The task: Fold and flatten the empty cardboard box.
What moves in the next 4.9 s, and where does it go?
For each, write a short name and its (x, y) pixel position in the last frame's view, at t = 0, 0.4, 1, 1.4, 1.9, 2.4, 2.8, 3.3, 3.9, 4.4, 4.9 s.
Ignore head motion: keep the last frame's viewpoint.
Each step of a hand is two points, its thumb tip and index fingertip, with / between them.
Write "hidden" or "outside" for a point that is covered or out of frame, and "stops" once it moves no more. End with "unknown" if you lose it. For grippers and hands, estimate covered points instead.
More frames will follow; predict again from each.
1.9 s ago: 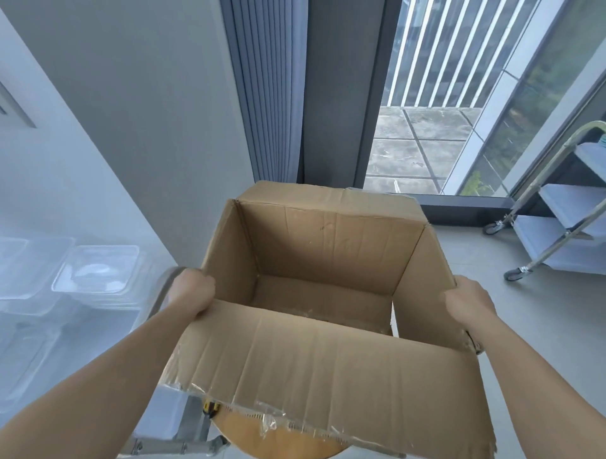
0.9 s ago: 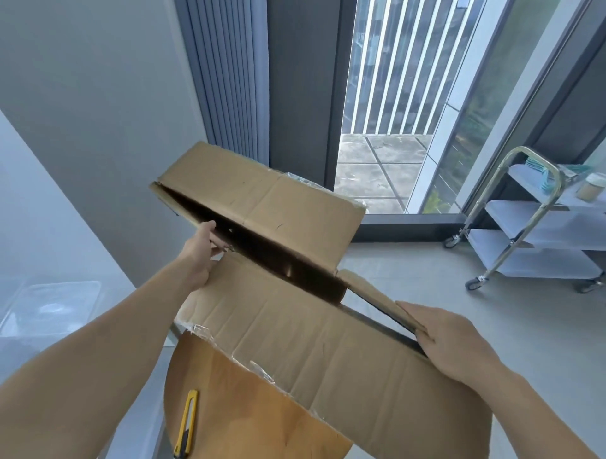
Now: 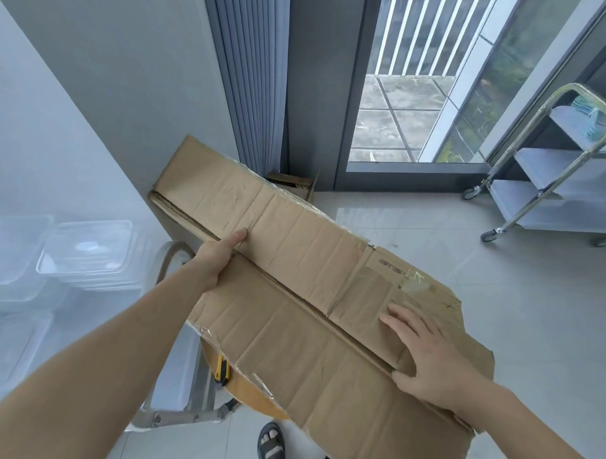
large cardboard box with pink stripe: (320, 303) (292, 307) (288, 298) (301, 291) (317, 299) (326, 303) (337, 309) (330, 314) (338, 311) stops
left hand: (247, 228)/(237, 248) (244, 261)/(238, 270) (219, 286)/(224, 296) (219, 257)/(251, 283) (243, 295)/(241, 286) (257, 315)/(250, 314) (249, 320)/(246, 320) (266, 339)/(246, 343) (304, 332)/(275, 326) (316, 324)/(278, 323) (323, 339)/(289, 320)
right hand: (396, 373)/(378, 317) (337, 263)/(360, 251) (299, 305)/(288, 307) (273, 328)/(264, 312) (285, 330)/(290, 321) (311, 375)/(323, 350) (332, 360)/(342, 342) (326, 358)/(333, 340) (353, 324)/(357, 308) (370, 278)/(381, 269) (375, 289)/(388, 269)

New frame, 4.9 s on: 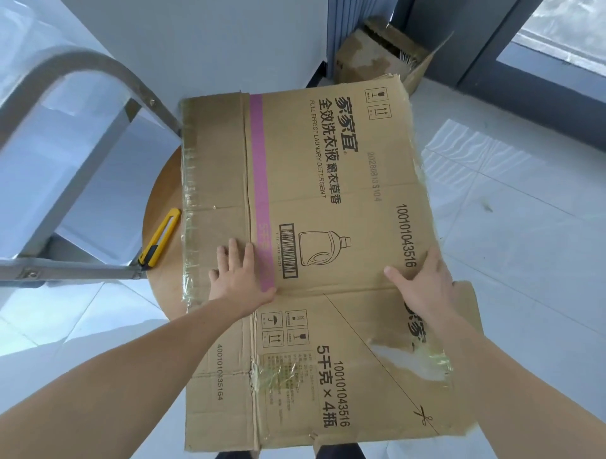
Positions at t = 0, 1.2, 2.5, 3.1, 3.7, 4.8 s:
large cardboard box with pink stripe: (322, 270) (316, 282) (333, 333) (364, 321) (328, 307) (330, 283)
left hand: (275, 288)/(248, 241) (297, 402)/(300, 347) outside/(329, 393) (296, 392)/(283, 316) (259, 383)/(253, 341) (296, 258)/(258, 233)
right hand: (387, 267)/(433, 248) (396, 417)/(405, 431) (435, 458)/(440, 425) outside/(464, 448) (398, 452)/(394, 440) (401, 241)/(416, 238)

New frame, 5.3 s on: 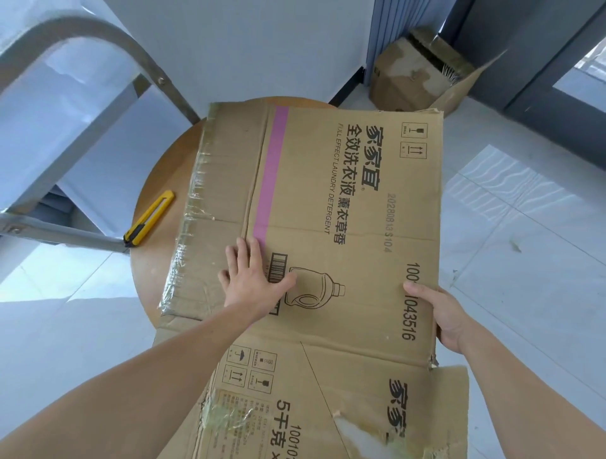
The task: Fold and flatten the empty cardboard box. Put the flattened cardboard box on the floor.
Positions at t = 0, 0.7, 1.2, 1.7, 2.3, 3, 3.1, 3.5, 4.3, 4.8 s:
large cardboard box with pink stripe: (312, 303) (314, 312) (316, 320) (344, 331) (302, 346) outside outside hidden hidden outside
left hand: (294, 271)/(249, 235) (254, 262)/(214, 241) (223, 253)/(182, 260) (192, 229)/(193, 266) (16, 146)/(134, 185) outside outside unknown
right hand: (401, 292)/(397, 285) (400, 300)/(427, 294) (410, 301)/(421, 303) (489, 325)/(480, 309) unknown

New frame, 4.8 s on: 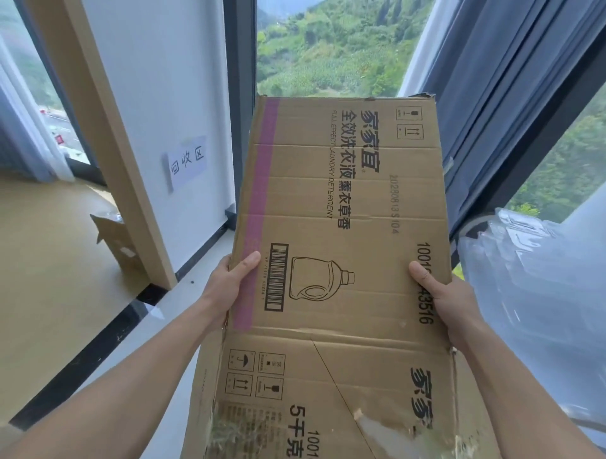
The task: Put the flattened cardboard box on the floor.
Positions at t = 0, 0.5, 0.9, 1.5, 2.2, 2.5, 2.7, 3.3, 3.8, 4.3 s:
large cardboard box with pink stripe: (336, 293) (311, 224) (277, 206) (256, 211) (244, 250) (242, 261) (240, 264) (241, 273) stops
left hand: (259, 253)/(255, 253) (260, 192)/(253, 200) (237, 180)/(231, 191) (232, 191)/(226, 198) (229, 232)/(224, 235) (232, 242)/(227, 244) (229, 247)/(226, 248) (218, 266)/(205, 274) (190, 295)/(188, 304) (189, 294)/(187, 299)
right hand: (409, 265)/(412, 268) (359, 200)/(362, 207) (314, 188)/(317, 195) (286, 207)/(289, 211) (270, 247)/(273, 256) (268, 260)/(272, 269) (265, 264)/(270, 272) (267, 272)/(271, 281) (267, 271)/(277, 275) (270, 274)/(279, 279)

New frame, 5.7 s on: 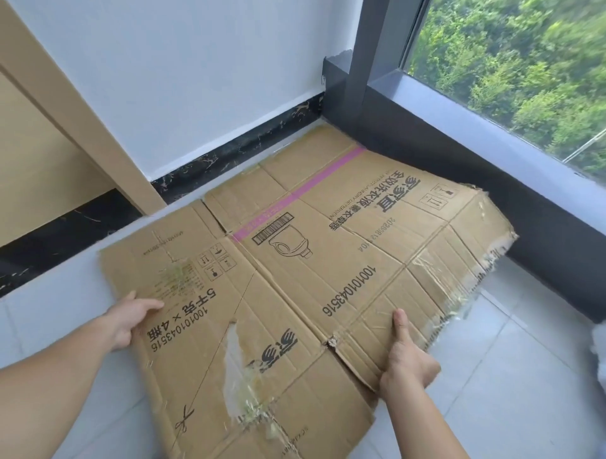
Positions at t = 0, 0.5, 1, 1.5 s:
large cardboard box with pink stripe: (294, 279) (304, 286) (297, 261) (294, 262)
left hand: (163, 305)/(143, 299) (167, 304)/(158, 305) (168, 297)/(165, 293) (240, 324)/(221, 272)
right hand: (397, 304)/(398, 345) (394, 356)/(416, 390) (392, 328)/(411, 332) (371, 327)/(425, 304)

